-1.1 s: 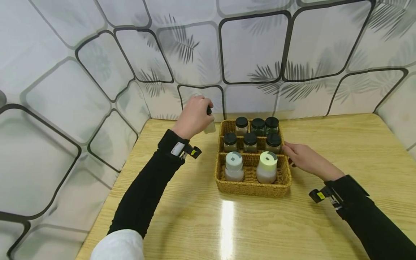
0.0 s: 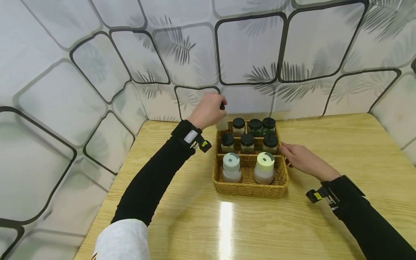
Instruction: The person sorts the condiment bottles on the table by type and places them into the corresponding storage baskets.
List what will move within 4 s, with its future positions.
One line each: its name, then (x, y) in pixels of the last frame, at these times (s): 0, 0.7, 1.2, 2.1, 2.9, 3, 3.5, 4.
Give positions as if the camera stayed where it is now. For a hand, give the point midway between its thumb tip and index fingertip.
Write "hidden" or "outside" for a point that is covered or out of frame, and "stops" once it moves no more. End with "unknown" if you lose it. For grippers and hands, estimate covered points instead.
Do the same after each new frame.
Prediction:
small glass spice jar with black lid: (222, 119) (225, 124) (226, 126) stops
left hand: (226, 108) (229, 112) (229, 118) (230, 124) (223, 121) (220, 125) (219, 139) (218, 136)

